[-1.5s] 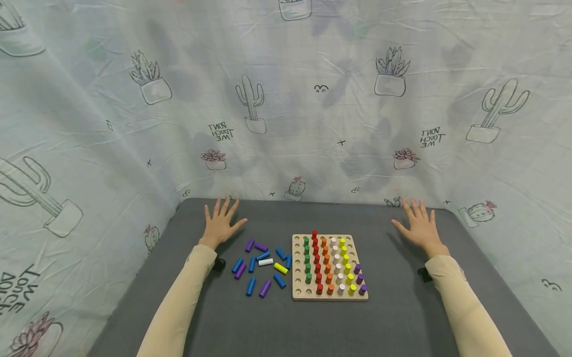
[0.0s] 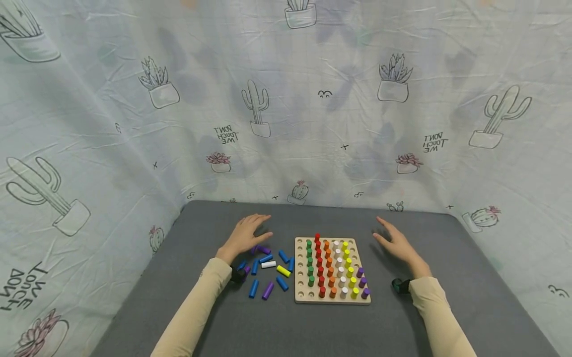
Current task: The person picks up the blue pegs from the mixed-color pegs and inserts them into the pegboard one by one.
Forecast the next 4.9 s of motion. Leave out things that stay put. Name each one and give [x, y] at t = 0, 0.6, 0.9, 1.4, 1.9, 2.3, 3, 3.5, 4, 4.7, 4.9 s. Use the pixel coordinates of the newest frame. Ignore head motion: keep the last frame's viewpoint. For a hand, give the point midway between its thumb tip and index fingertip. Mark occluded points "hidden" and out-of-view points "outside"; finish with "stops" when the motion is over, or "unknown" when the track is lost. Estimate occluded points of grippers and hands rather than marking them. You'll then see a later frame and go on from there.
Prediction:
blue peg: [284, 256] [284, 256] [284, 256] [284, 256] [284, 256] [285, 256] [285, 256] [284, 255] [285, 252] [290, 245] [290, 244]
left hand: [267, 227] [279, 239] [282, 243] [284, 250] [283, 258] [285, 261] [285, 262] [284, 260] [284, 256] [289, 249] [289, 247]
right hand: [375, 228] [367, 231] [362, 232] [355, 237] [351, 243] [351, 247] stops

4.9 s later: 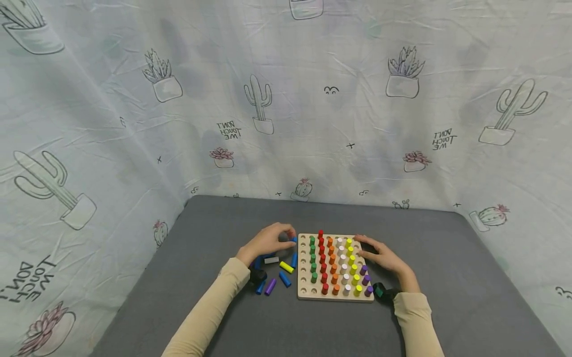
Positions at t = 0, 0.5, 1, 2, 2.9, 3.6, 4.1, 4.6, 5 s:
blue peg: [293, 240] [296, 235] [296, 233] [302, 230] stops
left hand: [292, 244] [294, 240] [295, 237] [300, 233] [301, 234] [301, 236] [299, 236] [295, 241] [294, 248]

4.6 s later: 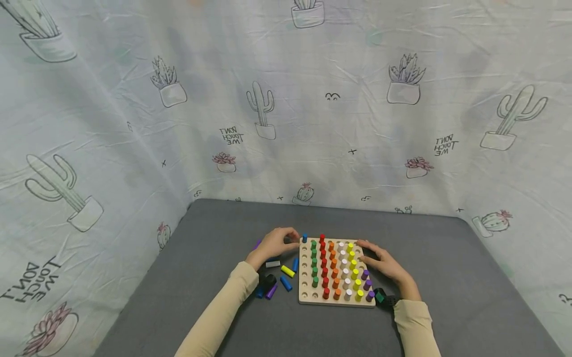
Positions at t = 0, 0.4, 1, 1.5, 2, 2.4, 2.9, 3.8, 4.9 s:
blue peg: [296, 264] [296, 264] [296, 264] [295, 264] [295, 263] [295, 262] [296, 258] [297, 248] [303, 241]
left hand: [297, 245] [296, 252] [295, 260] [296, 263] [295, 262] [295, 261] [295, 259] [296, 250] [302, 243]

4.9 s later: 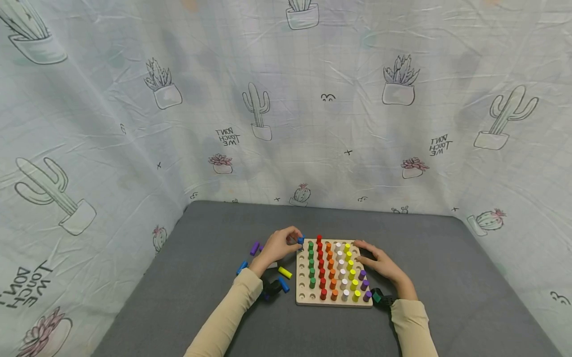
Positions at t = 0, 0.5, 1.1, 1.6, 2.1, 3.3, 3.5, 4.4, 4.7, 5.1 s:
left hand: [299, 244] [301, 245] [301, 246] [301, 247] [297, 247] [279, 247] [277, 248] [269, 255] [268, 258] [268, 260]

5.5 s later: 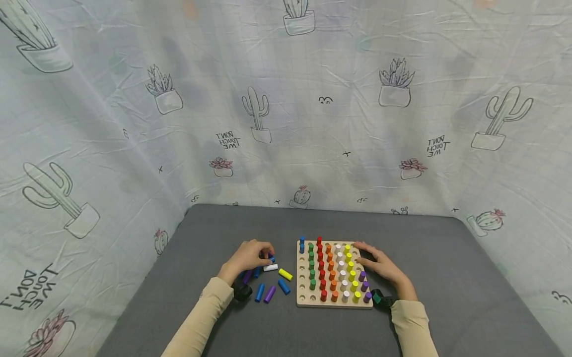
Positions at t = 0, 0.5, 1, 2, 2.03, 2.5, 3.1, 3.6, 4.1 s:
blue peg: [272, 260] [272, 259] [273, 254] [283, 249] [284, 249] [289, 249] [295, 249] [299, 251] [300, 253]
left hand: [269, 261] [270, 262] [272, 256] [283, 252] [283, 252] [288, 252] [293, 254] [298, 255] [299, 256]

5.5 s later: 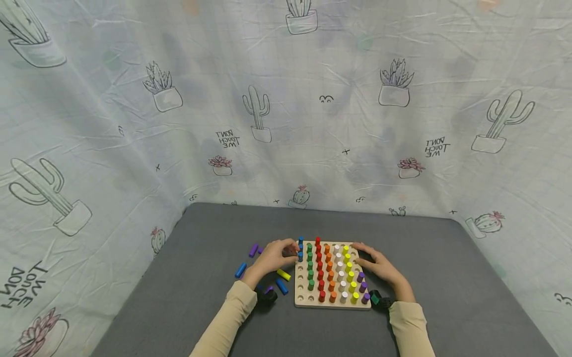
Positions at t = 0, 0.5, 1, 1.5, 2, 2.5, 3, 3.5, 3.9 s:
left hand: [296, 257] [288, 258] [279, 256] [268, 256] [260, 256] [252, 258] [244, 261] [241, 267] [241, 269]

